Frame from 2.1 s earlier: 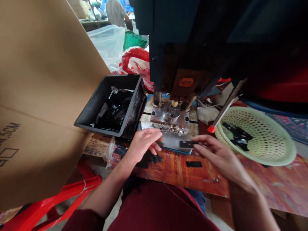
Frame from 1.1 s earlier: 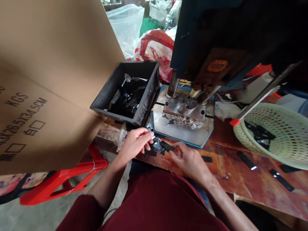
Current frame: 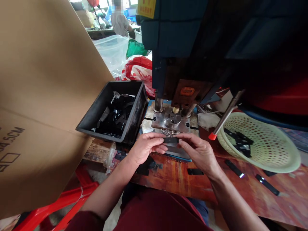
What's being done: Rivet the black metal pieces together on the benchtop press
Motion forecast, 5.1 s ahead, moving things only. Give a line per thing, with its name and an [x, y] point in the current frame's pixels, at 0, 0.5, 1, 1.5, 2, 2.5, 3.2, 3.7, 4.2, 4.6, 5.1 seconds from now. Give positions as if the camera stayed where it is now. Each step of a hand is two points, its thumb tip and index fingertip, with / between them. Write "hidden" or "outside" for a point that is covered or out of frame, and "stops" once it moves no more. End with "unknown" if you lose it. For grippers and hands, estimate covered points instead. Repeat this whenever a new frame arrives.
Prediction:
black flat metal strip: [170, 140] [171, 136] [170, 134] [171, 131] [173, 116] stops
small shiny metal clip: hidden hidden hidden hidden hidden hidden [160, 137] [160, 143] [161, 147] [163, 139] [162, 140]
left hand: [166, 140]/[166, 138] [165, 136]/[166, 133] [165, 133]/[166, 129] [165, 129]/[167, 125] [168, 114]/[169, 113] [167, 115]/[170, 114] [158, 141]/[160, 136] [157, 152]/[158, 145] [156, 147]/[159, 146] [162, 140]/[160, 144] [164, 141]/[159, 145]
right hand: [178, 142]/[175, 138] [181, 139]/[179, 132] [176, 137]/[174, 129] [176, 134]/[173, 127] [176, 118]/[175, 113] [177, 120]/[174, 114] [201, 137]/[196, 132] [189, 147]/[186, 140] [187, 154]/[183, 147] [186, 152]/[184, 146] [182, 157]/[181, 151]

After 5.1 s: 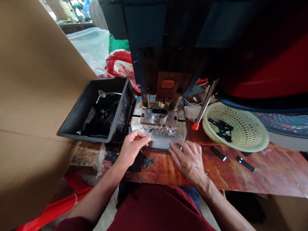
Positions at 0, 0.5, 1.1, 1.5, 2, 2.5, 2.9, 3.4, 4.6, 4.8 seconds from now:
small shiny metal clip: [150, 135] [149, 136] [150, 137] [152, 138] [148, 133] [142, 130] [142, 130] [144, 130] [153, 115] [153, 112]
left hand: [152, 136]/[147, 140] [151, 137]/[148, 138] [150, 139]/[149, 136] [150, 134]/[148, 135] [146, 133]/[147, 131] [141, 133]/[142, 132] [143, 133]/[143, 132] [144, 133]/[145, 131] [155, 117]/[157, 111] [153, 110]/[156, 111]
right hand: [171, 150]/[170, 144] [170, 151]/[167, 146] [174, 147]/[171, 142] [176, 154]/[169, 150] [169, 116]/[167, 116] [161, 112]/[159, 113] [161, 113]/[159, 115] [160, 114]/[158, 113] [166, 112]/[164, 114] [166, 116]/[165, 120]

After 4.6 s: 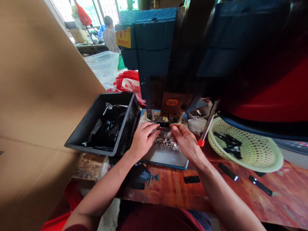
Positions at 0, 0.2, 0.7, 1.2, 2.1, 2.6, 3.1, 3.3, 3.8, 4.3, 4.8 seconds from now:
black flat metal strip: [164, 124] [164, 124] [164, 124] [164, 124] [164, 124] [164, 124] [163, 124] [167, 126] [217, 137] hidden hidden
left hand: [160, 130]/[162, 125] [158, 123]/[161, 125] [164, 133]/[164, 128] [162, 125]/[162, 123] [162, 126]/[165, 125] [150, 130]/[152, 130] [140, 155]/[143, 157] [138, 153]/[141, 155] [142, 165]/[143, 170] [134, 182]/[135, 180] [137, 175]/[137, 178]
right hand: [171, 126]/[169, 128] [171, 130]/[170, 134] [165, 131]/[168, 138] [171, 129]/[172, 133] [176, 134]/[177, 138] [196, 140]/[192, 138] [168, 126]/[170, 124] [166, 125]/[170, 124] [217, 141]/[219, 143] [168, 145]/[167, 146] [163, 143]/[162, 144]

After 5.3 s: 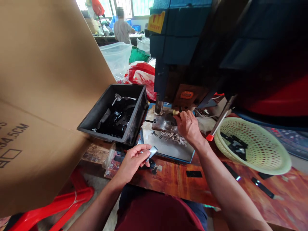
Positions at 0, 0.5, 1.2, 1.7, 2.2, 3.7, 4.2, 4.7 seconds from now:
black flat metal strip: [151, 153] [152, 145] [155, 142] [165, 142] [170, 141] [169, 136] [171, 125] [172, 118]
left hand: [152, 150]/[152, 149] [152, 146]/[152, 142] [154, 144]/[154, 139] [163, 143]/[163, 139] [167, 136]/[165, 138] [164, 134]/[163, 131] [166, 124]/[167, 122] [167, 117]/[169, 116]
right hand: [176, 115]/[176, 118] [179, 118]/[176, 118] [176, 122]/[172, 120] [171, 142]/[166, 137] [176, 136]/[178, 146] [178, 140]/[178, 134] [176, 129]/[173, 123] [177, 120]/[175, 117]

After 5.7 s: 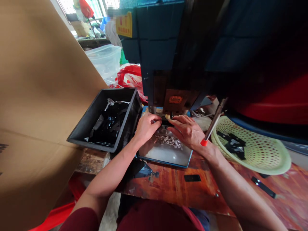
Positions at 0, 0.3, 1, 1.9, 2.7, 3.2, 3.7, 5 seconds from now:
small shiny metal clip: hidden hidden hidden [152, 142] [150, 151] [152, 144] [154, 139] [157, 139]
left hand: [160, 121]/[162, 120] [160, 121]/[162, 120] [159, 121]/[162, 121] [154, 151]/[154, 142] [152, 161]/[154, 153] [152, 147]/[154, 142] [154, 142]/[153, 139] [156, 144]/[158, 140]
right hand: [169, 128]/[167, 120] [169, 129]/[167, 121] [170, 130]/[168, 118] [175, 165]/[170, 163] [175, 160]/[173, 153] [174, 165]/[172, 159] [174, 128]/[173, 128] [161, 140]/[161, 143]

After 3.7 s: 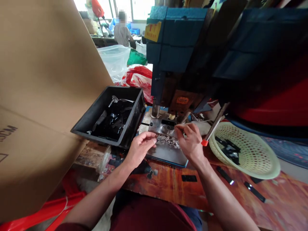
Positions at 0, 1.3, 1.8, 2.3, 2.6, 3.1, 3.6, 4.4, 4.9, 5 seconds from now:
small shiny metal clip: [157, 137] [160, 137] [166, 127] [165, 120] [165, 120] hidden hidden hidden hidden hidden
left hand: [157, 139]/[156, 137] [159, 141]/[161, 138] [164, 129]/[166, 126] [164, 122]/[166, 122] [165, 122]/[167, 120] [167, 124]/[170, 123] [166, 124]/[170, 123] [165, 124]/[169, 123] [164, 123]/[168, 121] [160, 121]/[164, 119]
right hand: [177, 128]/[176, 128] [165, 138]/[164, 141] [178, 127]/[174, 128] [182, 134]/[179, 135] [181, 135]/[178, 135] [183, 136]/[180, 137] [184, 136]/[180, 137] [186, 136]/[183, 138] [189, 136]/[186, 137] [197, 134]/[191, 137]

